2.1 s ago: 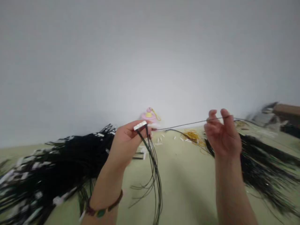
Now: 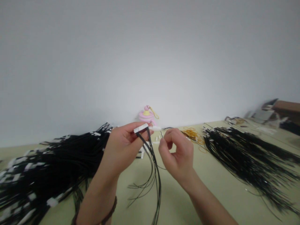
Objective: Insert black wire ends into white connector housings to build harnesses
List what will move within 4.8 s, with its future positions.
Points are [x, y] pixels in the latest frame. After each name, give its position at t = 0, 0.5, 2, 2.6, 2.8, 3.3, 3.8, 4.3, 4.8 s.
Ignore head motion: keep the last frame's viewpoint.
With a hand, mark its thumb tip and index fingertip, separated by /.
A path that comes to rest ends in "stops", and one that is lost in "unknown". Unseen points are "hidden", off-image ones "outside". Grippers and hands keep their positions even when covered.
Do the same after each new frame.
black wire harness with white connectors: [148, 141] [148, 142] [147, 142] [147, 142] [147, 140] [147, 141] [148, 141] [141, 138] [142, 138]
left hand: [153, 132]/[153, 126] [157, 134]/[155, 126] [157, 134]/[155, 132] [157, 135]/[157, 130] [153, 130]/[153, 129] [153, 131]/[154, 128] [151, 132]/[152, 127] [146, 127]/[144, 125] [148, 125]/[145, 122]
right hand: [165, 140]/[167, 152] [163, 139]/[158, 145] [154, 138]/[152, 136] [147, 141]/[146, 140] [160, 134]/[162, 126] [156, 140]/[154, 147] [155, 144]/[154, 150] [248, 134]/[239, 130] [197, 124]/[194, 134]

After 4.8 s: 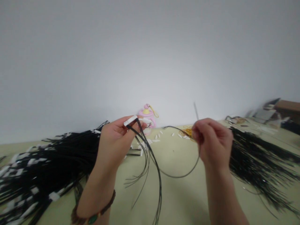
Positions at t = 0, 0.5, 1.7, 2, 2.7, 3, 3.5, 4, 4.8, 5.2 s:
black wire harness with white connectors: [140, 135] [140, 135] [140, 134] [140, 134] [140, 134] [141, 135] [142, 136] [142, 136] [150, 138] [147, 137]
left hand: [146, 122]/[143, 119] [145, 121]/[144, 118] [142, 120]/[140, 115] [142, 121]/[141, 116] [142, 121]/[141, 116] [142, 123]/[142, 116] [143, 124]/[143, 119] [143, 124]/[144, 119] [153, 128]/[154, 124] [151, 125]/[150, 121]
right hand: [196, 122]/[193, 131] [160, 143]/[162, 155] [159, 140]/[156, 153] [157, 141]/[157, 155] [157, 141]/[157, 155] [157, 141]/[157, 155] [158, 137]/[158, 152] [157, 139]/[158, 153] [164, 135]/[161, 143] [160, 134]/[158, 141]

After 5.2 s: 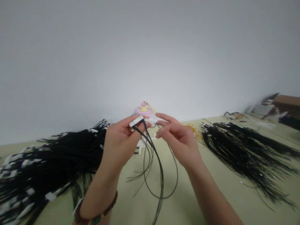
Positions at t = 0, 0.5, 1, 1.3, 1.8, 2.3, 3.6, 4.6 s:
black wire harness with white connectors: [145, 135] [133, 132] [135, 134] [136, 134] [140, 134] [138, 134] [139, 133] [141, 134]
left hand: [149, 123]/[148, 118] [138, 118]/[136, 115] [143, 123]/[141, 123] [145, 126]/[143, 126] [146, 123]/[146, 124] [144, 122]/[144, 121] [142, 118]/[143, 118] [144, 121]/[145, 116]
right hand: [159, 132]/[157, 139] [172, 137]/[176, 142] [166, 133]/[170, 130] [163, 128]/[168, 126] [158, 140]/[167, 128] [148, 146]/[148, 150] [171, 124]/[170, 127] [156, 134]/[157, 145]

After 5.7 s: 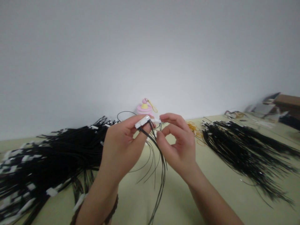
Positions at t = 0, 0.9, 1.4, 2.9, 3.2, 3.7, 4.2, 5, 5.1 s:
black wire harness with white connectors: [150, 134] [136, 129] [138, 131] [144, 130] [150, 131] [153, 133] [144, 129] stops
left hand: [150, 124]/[154, 119] [137, 111]/[136, 108] [145, 117]/[143, 121] [148, 115]/[148, 114] [151, 120]/[153, 116] [153, 122]/[156, 119] [147, 113]/[147, 111] [150, 114]/[149, 112] [151, 113]/[148, 111]
right hand: [161, 132]/[160, 140] [160, 132]/[158, 135] [164, 133]/[162, 131] [170, 129]/[171, 124] [156, 133]/[153, 137] [161, 133]/[162, 142] [284, 129]/[298, 118] [165, 140]/[172, 154] [165, 140]/[171, 154]

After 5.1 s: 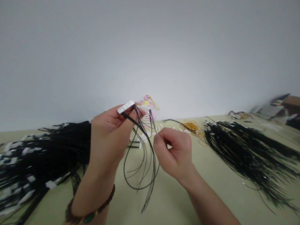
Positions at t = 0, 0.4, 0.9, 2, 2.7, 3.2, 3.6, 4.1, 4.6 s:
black wire harness with white connectors: [138, 124] [139, 125] [140, 124] [147, 130] [142, 126] [125, 123] [131, 124] stops
left hand: [144, 108]/[142, 106] [144, 109]/[143, 105] [142, 109]/[141, 105] [152, 120]/[156, 114] [143, 112]/[143, 110] [130, 108]/[127, 104] [138, 109]/[138, 109] [135, 110]/[135, 109] [139, 110]/[135, 109]
right hand: [159, 138]/[164, 153] [157, 136]/[159, 150] [157, 134]/[160, 148] [163, 125]/[158, 133] [154, 127]/[154, 131] [153, 132]/[153, 140] [157, 125]/[160, 130] [155, 139]/[158, 140] [152, 139]/[157, 132]

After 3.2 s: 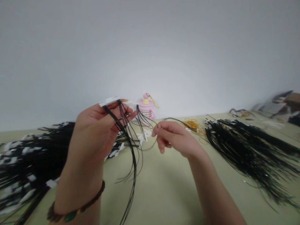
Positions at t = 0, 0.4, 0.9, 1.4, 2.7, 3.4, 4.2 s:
black wire harness with white connectors: [124, 121] [130, 123] [127, 123] [130, 123] [128, 123] [123, 120] [122, 118]
left hand: [129, 106]/[126, 101] [137, 107]/[137, 106] [134, 107]/[134, 106] [138, 108]/[134, 107] [137, 113]/[131, 114] [129, 105]/[125, 105] [125, 100]/[122, 103]
right hand: [153, 130]/[153, 139] [157, 123]/[160, 129] [155, 138]/[159, 139] [153, 138]/[157, 130] [158, 126]/[160, 122] [154, 128]/[157, 116] [148, 146]/[147, 149]

